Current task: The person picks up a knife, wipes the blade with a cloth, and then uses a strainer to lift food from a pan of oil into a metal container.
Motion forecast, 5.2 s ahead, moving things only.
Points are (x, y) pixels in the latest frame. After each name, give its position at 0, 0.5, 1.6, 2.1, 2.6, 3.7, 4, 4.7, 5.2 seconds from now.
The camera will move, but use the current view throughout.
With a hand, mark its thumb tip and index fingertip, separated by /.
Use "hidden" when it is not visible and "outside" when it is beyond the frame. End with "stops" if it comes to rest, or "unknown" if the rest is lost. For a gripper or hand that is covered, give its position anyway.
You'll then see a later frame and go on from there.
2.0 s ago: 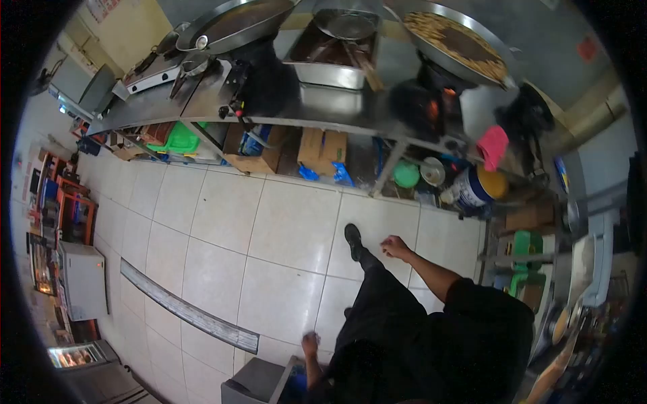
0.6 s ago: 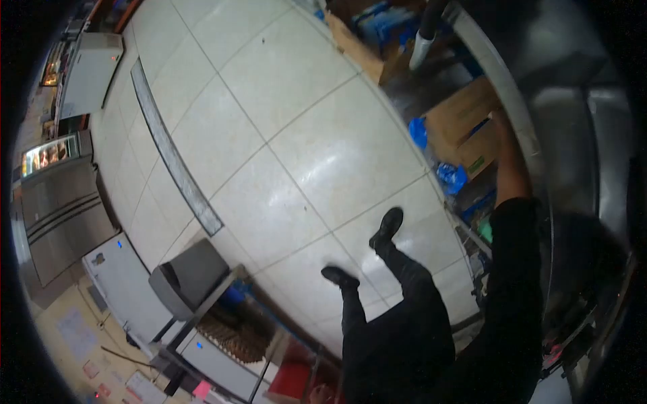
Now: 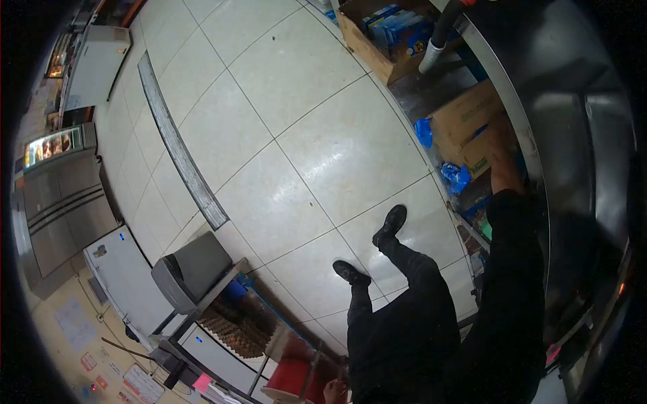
white-handled knife: hidden (502, 162) outside (553, 390) hidden hidden hidden hidden hidden
left hand: (343, 374)/(346, 374) (327, 369)/(330, 367) (362, 347)/(362, 340) (412, 343)/(414, 337) (371, 341)/(368, 335) (381, 287)/(382, 284) (378, 298)/(378, 293) (379, 290)/(379, 286) (374, 289)/(375, 286)
right hand: (487, 112)/(493, 111) (502, 179)/(508, 179) outside outside/(529, 398) (583, 364)/(574, 364) unknown

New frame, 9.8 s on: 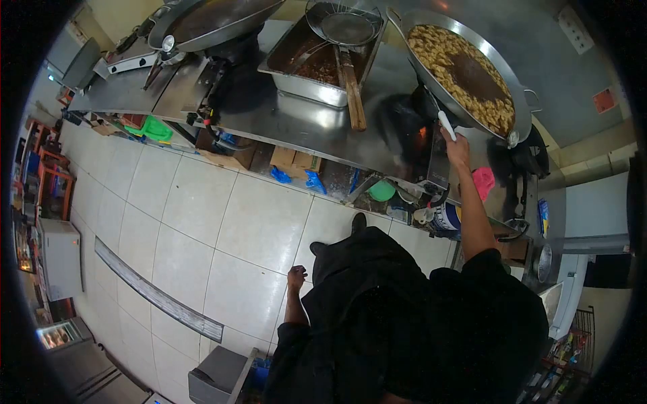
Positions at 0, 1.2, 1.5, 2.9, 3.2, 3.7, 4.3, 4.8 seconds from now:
white-handled knife: (437, 108) (438, 109) (442, 113) (455, 125) stops
black gas valve knob: hidden hidden (446, 199) (440, 197) (436, 197) (432, 194) (426, 192) (426, 192)
left hand: (303, 267)/(303, 266) (305, 262)/(306, 261) (324, 236)/(323, 233) (431, 187)/(441, 197) (429, 187)/(439, 196) (428, 187)/(439, 195) (431, 190)/(436, 200) (325, 240)/(331, 239)
right hand: (443, 128)/(450, 139) (444, 129)/(450, 139) (447, 132)/(452, 142) (460, 137)/(460, 145) stops

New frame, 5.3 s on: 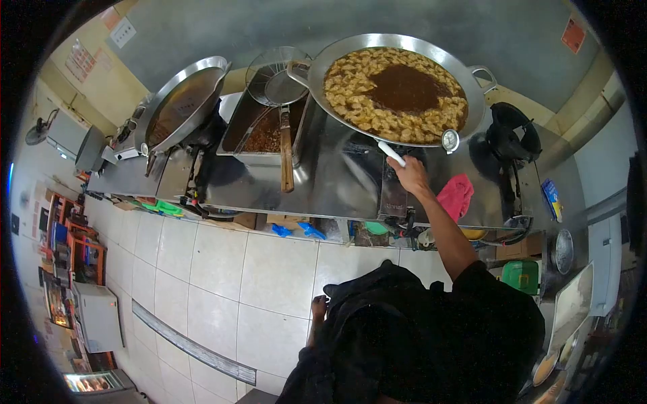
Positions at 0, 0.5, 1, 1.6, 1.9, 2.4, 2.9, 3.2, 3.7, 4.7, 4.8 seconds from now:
white-handled knife: (382, 145) (379, 145) (358, 136) (346, 134) (345, 133) (344, 129) stops
left hand: (326, 296)/(325, 295) (324, 294)/(322, 293) (318, 294)/(317, 293) (305, 309)/(307, 309) (291, 312)/(292, 312) (300, 306)/(303, 306) stops
right hand: (389, 160)/(403, 161) (386, 158)/(399, 165) (364, 150)/(372, 163) (351, 141)/(355, 155) (348, 140)/(353, 154) (345, 135)/(349, 147) (343, 133)/(346, 146) (344, 133)/(347, 148) stops

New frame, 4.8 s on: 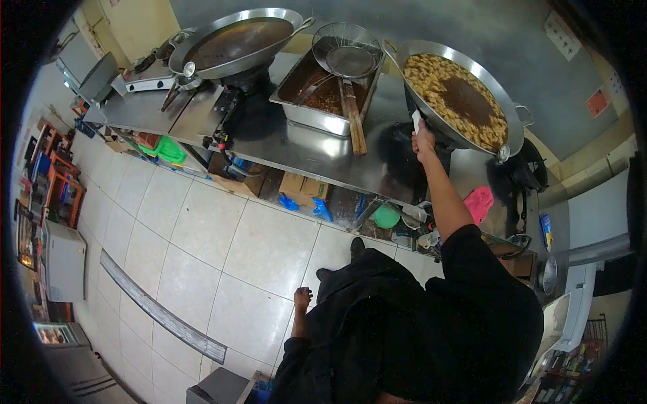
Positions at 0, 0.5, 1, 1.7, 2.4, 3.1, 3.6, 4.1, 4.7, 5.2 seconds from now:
white-handled knife: (416, 114) (415, 115) (415, 115) (415, 117) (416, 118) (417, 121) (407, 116) (400, 119) (406, 115) (412, 113)
right hand: (421, 119)/(414, 134) (421, 120)/(414, 134) (420, 120)/(412, 136) (421, 123)/(414, 139) (422, 124)/(414, 140) (422, 127)/(414, 142) (414, 134)/(424, 143) (415, 144)/(427, 145) (420, 147)/(432, 145) (423, 145)/(434, 145)

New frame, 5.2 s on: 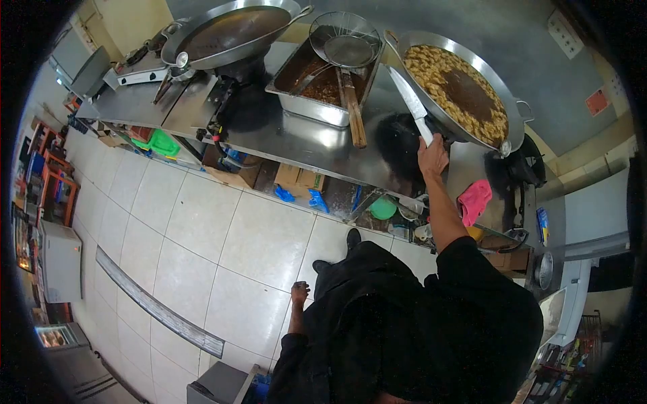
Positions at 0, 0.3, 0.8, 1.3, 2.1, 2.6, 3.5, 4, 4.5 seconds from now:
white-handled knife: (413, 105) (411, 104) (413, 105) (413, 105) (461, 212) (482, 195) (489, 233) (485, 202) (480, 214)
left hand: (305, 281)/(305, 282) (304, 281)/(305, 282) (305, 282)/(306, 282) (305, 282)/(306, 283) (350, 254)/(350, 252) (464, 221)/(461, 218) (472, 204)/(469, 203) (472, 203)/(470, 199) (470, 203)/(469, 196)
right hand: (424, 138)/(435, 138) (417, 137)/(429, 137) (420, 138)/(432, 137) (416, 136)/(428, 138) (478, 251)/(485, 245) (482, 225)/(488, 218) (489, 265)/(495, 254) (492, 223)/(485, 227) (487, 237)/(479, 246)

